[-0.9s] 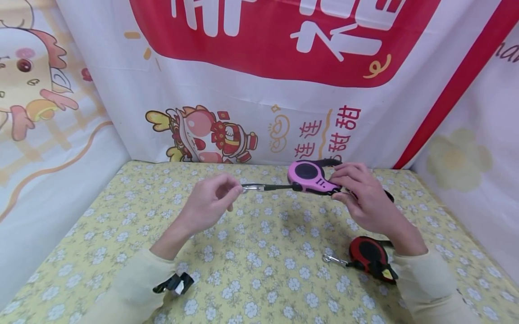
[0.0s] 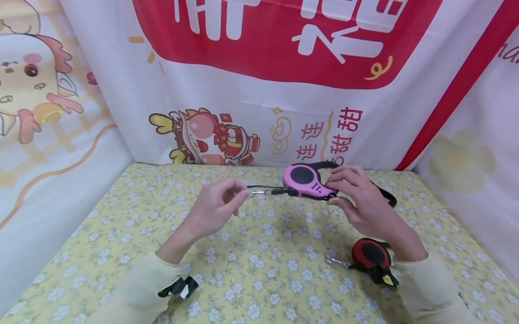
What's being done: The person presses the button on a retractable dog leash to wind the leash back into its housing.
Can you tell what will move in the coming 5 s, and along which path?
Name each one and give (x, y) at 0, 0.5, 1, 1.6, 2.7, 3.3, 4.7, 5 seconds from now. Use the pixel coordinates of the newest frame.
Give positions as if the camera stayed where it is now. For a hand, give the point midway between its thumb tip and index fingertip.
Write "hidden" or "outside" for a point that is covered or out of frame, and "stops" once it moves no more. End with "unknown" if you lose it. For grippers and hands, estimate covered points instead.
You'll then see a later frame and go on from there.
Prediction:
pink retractable dog leash: (307, 181) (305, 182) (307, 181) (320, 179) (369, 220) stops
left hand: (246, 194) (249, 198) (251, 200) (255, 192) (325, 221) (317, 220) (231, 192) (227, 200)
right hand: (320, 195) (319, 196) (321, 194) (334, 193) (381, 229) (382, 221) (370, 201) (369, 203)

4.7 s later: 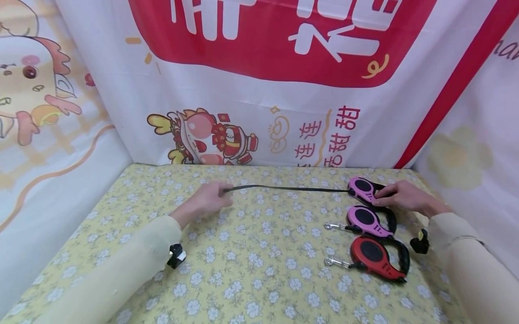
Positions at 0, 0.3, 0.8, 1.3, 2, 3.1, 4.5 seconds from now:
pink retractable dog leash: (366, 190) (365, 190) (363, 189) (367, 186) (375, 169) (382, 167) (385, 164)
left hand: (230, 192) (226, 199) (222, 209) (220, 189) (193, 171) (189, 169) (189, 167)
right hand: (368, 200) (367, 201) (368, 203) (372, 191) (382, 178) (387, 180) (389, 178)

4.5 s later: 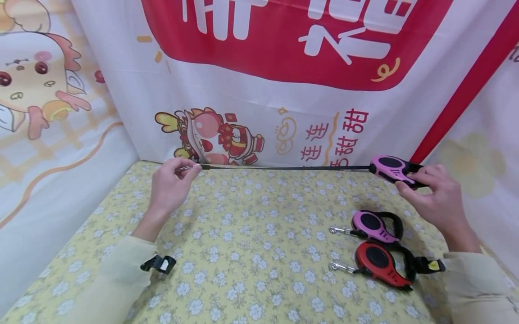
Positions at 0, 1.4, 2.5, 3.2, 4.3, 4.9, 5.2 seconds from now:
pink retractable dog leash: (394, 169) (389, 169) (387, 169) (382, 170) (377, 171) (373, 171) (371, 171)
left hand: (195, 166) (197, 168) (200, 169) (201, 168) (206, 170) (209, 171) (210, 172)
right hand: (397, 183) (392, 183) (389, 184) (385, 186) (381, 189) (378, 189) (376, 190)

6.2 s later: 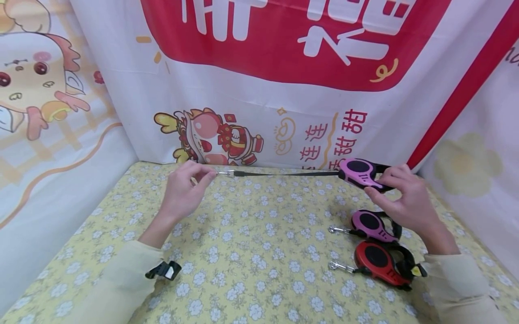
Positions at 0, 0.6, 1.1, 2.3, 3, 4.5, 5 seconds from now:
pink retractable dog leash: (362, 173) (359, 172) (359, 172) (352, 172) (349, 172) (344, 175) (341, 175)
left hand: (212, 173) (211, 173) (211, 174) (216, 175) (216, 176) (221, 179) (225, 181)
right hand: (366, 192) (363, 192) (364, 192) (357, 194) (356, 191) (351, 192) (350, 193)

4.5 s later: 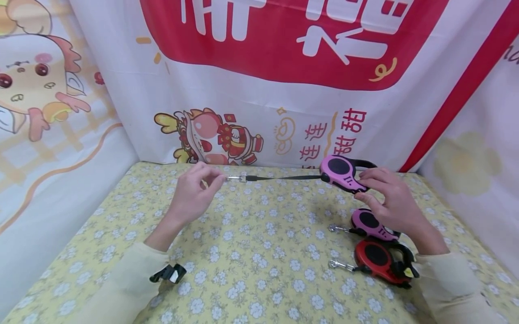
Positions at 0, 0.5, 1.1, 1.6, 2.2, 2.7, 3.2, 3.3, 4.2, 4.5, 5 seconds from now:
pink retractable dog leash: (343, 174) (340, 174) (337, 174) (331, 176) (322, 181) (313, 186) (310, 189) (312, 187) (342, 178) (360, 176) (366, 187)
left hand: (221, 178) (225, 180) (232, 182) (237, 185) (244, 189) (252, 196) (253, 197) (254, 198) (282, 193) (302, 194) (323, 199)
right hand: (350, 191) (349, 191) (346, 192) (343, 195) (334, 199) (326, 204) (325, 205) (326, 205) (352, 195) (369, 191) (373, 196)

